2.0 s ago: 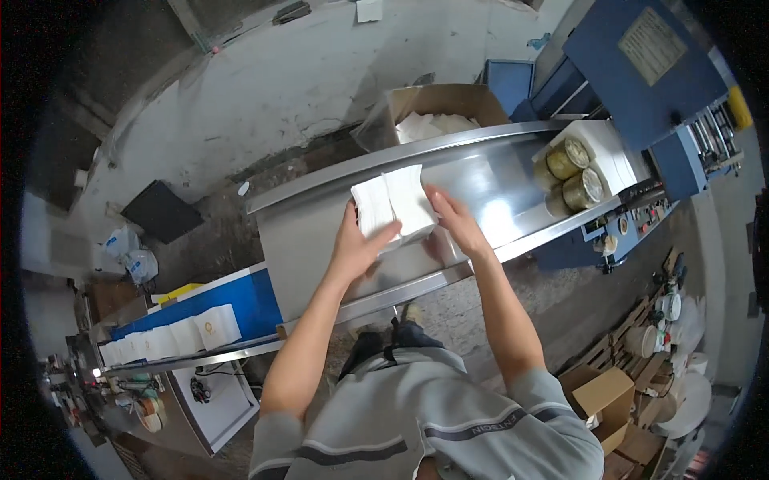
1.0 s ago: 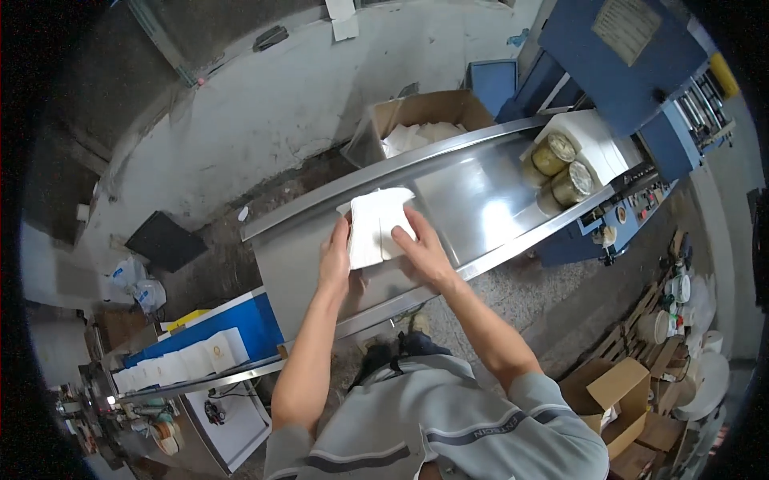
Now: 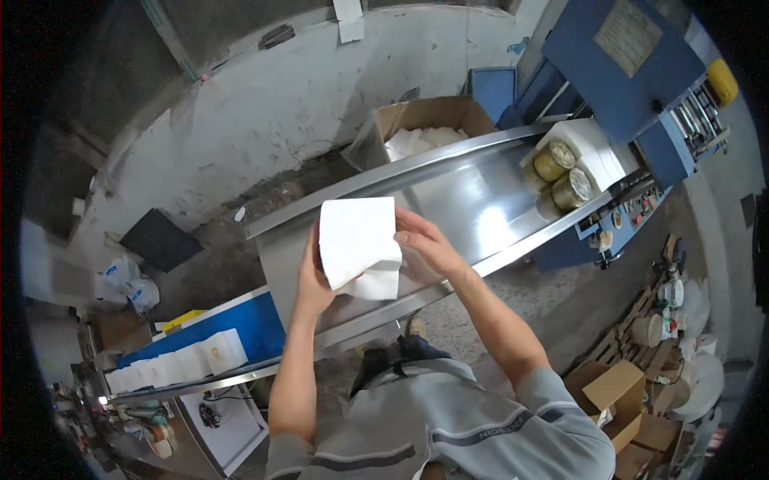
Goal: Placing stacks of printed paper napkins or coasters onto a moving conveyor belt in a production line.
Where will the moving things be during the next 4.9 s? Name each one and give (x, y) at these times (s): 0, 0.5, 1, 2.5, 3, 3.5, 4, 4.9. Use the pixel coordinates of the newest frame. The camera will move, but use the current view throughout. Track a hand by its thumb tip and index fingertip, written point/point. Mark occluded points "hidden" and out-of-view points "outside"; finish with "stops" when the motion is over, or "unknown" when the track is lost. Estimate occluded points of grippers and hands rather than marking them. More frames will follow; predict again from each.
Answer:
thick stack of white napkins with orange logo: (358, 244) (356, 251) (357, 249) (359, 239) (351, 222) (380, 234) (360, 239) (362, 236)
single white napkin: (359, 233) (355, 245) (357, 245) (420, 110) hidden hidden hidden hidden
left hand: (364, 269)/(329, 222) (361, 274)/(327, 227) (360, 277)/(328, 228) (365, 269)/(321, 220) (351, 241)/(318, 186) (356, 225)/(315, 217) (359, 229)/(354, 224) (363, 235)/(360, 223)
right hand: (401, 235)/(390, 208) (395, 242)/(388, 231) (395, 241)/(393, 236) (459, 107)/(462, 108) (389, 234)/(377, 238) (403, 225)/(398, 237) (380, 284)/(393, 220) (379, 272)/(406, 206)

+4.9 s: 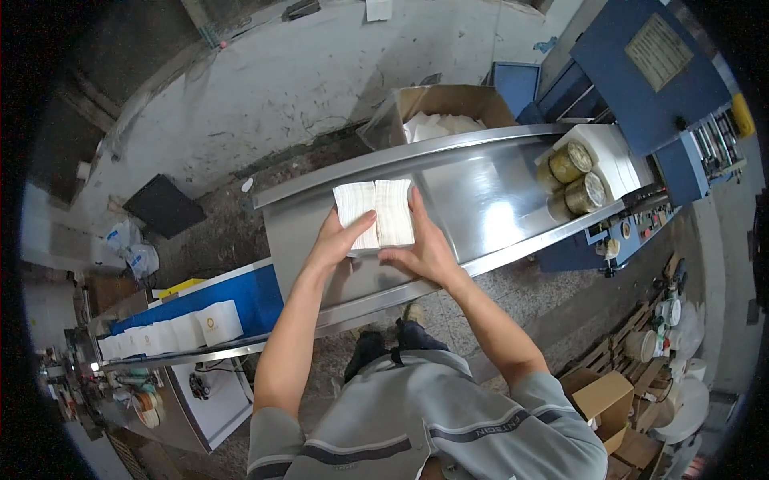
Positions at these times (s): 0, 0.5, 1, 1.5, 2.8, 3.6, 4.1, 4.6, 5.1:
thick stack of white napkins with orange logo: (375, 215) (388, 213) (389, 207) (396, 230) (392, 231) (436, 219) (445, 214) (505, 208) (359, 242)
thin stack of white napkins with orange logo: hidden hidden hidden hidden hidden (395, 230) (405, 227) (420, 223) (420, 223)
left hand: (376, 214)/(374, 202) (395, 204)/(381, 192) (375, 205)/(374, 197) (398, 227)/(342, 197) (363, 226)/(370, 228) (391, 218)/(398, 226) (393, 215)/(403, 221) (375, 209)/(358, 196) (339, 254)/(316, 241)
right hand: (389, 254)/(423, 189) (417, 208)/(403, 201) (458, 199)/(408, 198) (418, 225)/(431, 215) (427, 214)/(419, 211) (436, 215)/(472, 192) (446, 217)/(487, 182) (527, 204)/(549, 183) (373, 243)/(402, 190)

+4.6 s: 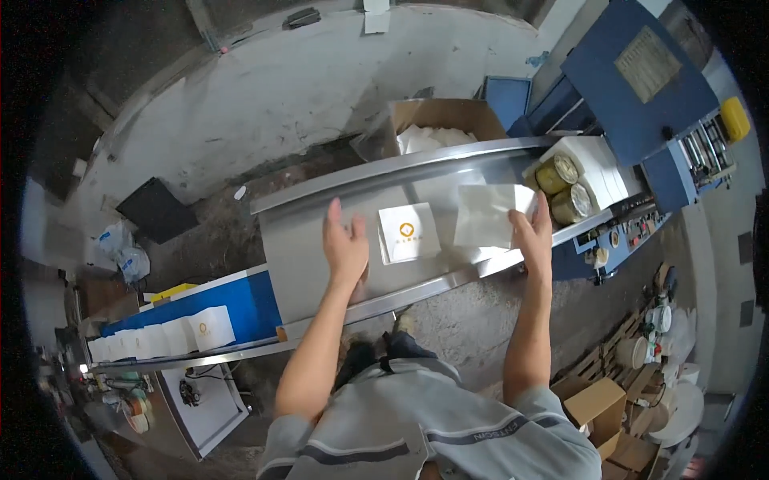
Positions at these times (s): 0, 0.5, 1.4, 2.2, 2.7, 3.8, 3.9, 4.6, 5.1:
thick stack of white napkins with orange logo: (493, 216) (350, 250) (327, 260) (331, 308) (223, 330) (258, 316) (258, 316) (241, 321) (241, 321)
left hand: (367, 217)/(350, 205) (331, 261)/(308, 249) (298, 254)/(322, 238) (316, 305)/(311, 285) (214, 326)/(221, 316) (252, 309)/(259, 306) (251, 310)/(258, 307) (238, 339)/(226, 306) (233, 335)/(221, 304)
right hand: (514, 212)/(536, 192) (365, 251)/(393, 199) (339, 244)/(354, 205) (349, 278)/(357, 247) (229, 322)/(253, 290) (263, 311)/(270, 299) (263, 312)/(270, 300) (248, 330)/(242, 300) (244, 331)/(240, 302)

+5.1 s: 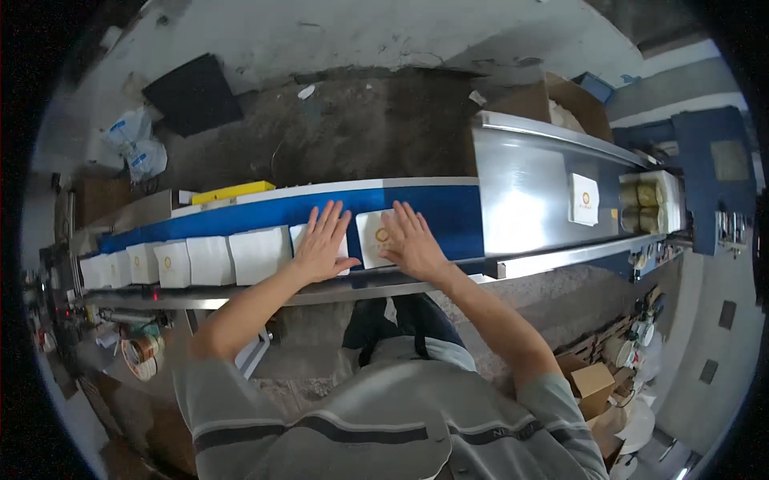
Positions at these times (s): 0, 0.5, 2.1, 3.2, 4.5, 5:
thin stack of white napkins with orange logo: (584, 199) (584, 199) (388, 218) (379, 232) (370, 223) (392, 240)
left hand: (359, 258)/(349, 214) (421, 250)/(418, 212) (385, 217)/(381, 208) (371, 215)/(361, 215) (412, 197)/(383, 199) (370, 208)/(369, 204)
right hand: (386, 255)/(391, 217) (540, 250)/(537, 233) (414, 215)/(416, 208) (395, 229)/(406, 217) (456, 309)/(465, 283) (461, 348)/(467, 318)

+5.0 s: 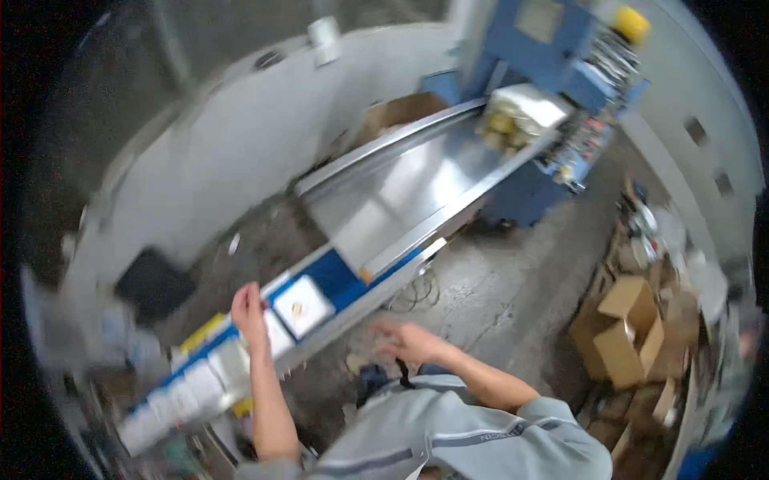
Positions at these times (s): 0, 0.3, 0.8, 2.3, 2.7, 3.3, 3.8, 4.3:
tape-wrapped silvery can weight: (519, 138) (519, 138) (519, 138) (544, 116) (578, 138) (556, 125) (530, 124) (533, 119)
tape-wrapped golden can weight: (500, 121) (500, 121) (500, 121) (500, 121) (500, 121) (500, 121) (500, 121) (483, 117)
block of white napkins: hidden hidden hidden (544, 105) (546, 107) (514, 125) (431, 160) (431, 160)
left hand: (260, 287)/(262, 285) (399, 335)/(397, 327) (501, 254)/(495, 250) (494, 125)/(488, 136) (538, 122)/(512, 117) (497, 143)/(481, 138) (374, 217)/(363, 212) (472, 107)/(464, 113)
right hand: (383, 350)/(380, 326) (457, 356)/(450, 336) (526, 320)/(520, 306) (549, 130)/(544, 106) (584, 140)/(580, 133) (561, 134)/(551, 116) (530, 134)/(528, 112) (492, 119)/(482, 102)

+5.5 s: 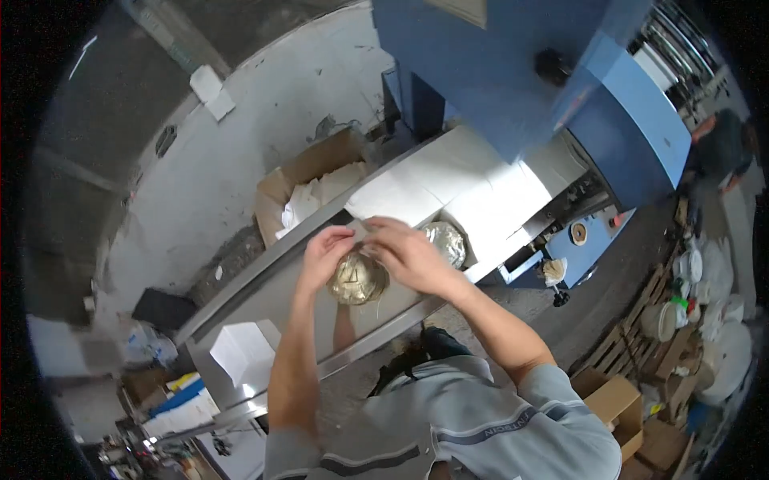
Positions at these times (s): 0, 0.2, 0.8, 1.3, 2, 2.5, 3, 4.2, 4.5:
tape-wrapped golden can weight: (357, 276) (357, 276) (357, 276) (357, 276) (360, 284) (359, 284) (362, 284) (345, 281) (376, 221)
loose bundle of white printed napkins: (375, 208) (369, 222) (366, 218) (367, 224) (404, 210) (400, 210) (404, 209) (374, 214) (266, 179)
left hand: (356, 246)/(355, 229) (380, 249)/(379, 228) (386, 254)/(384, 240) (356, 228)/(359, 219) (412, 177)/(392, 183) (401, 183)/(388, 193) (409, 181)/(393, 190) (369, 184)/(369, 185) (222, 201)/(231, 187)
right hand: (385, 250)/(376, 241) (396, 234)/(387, 223) (387, 214)/(375, 183) (381, 218)/(373, 186) (352, 308)/(348, 262) (352, 308)/(345, 265) (354, 307)/(348, 263) (357, 298)/(346, 255) (378, 246)/(375, 207)

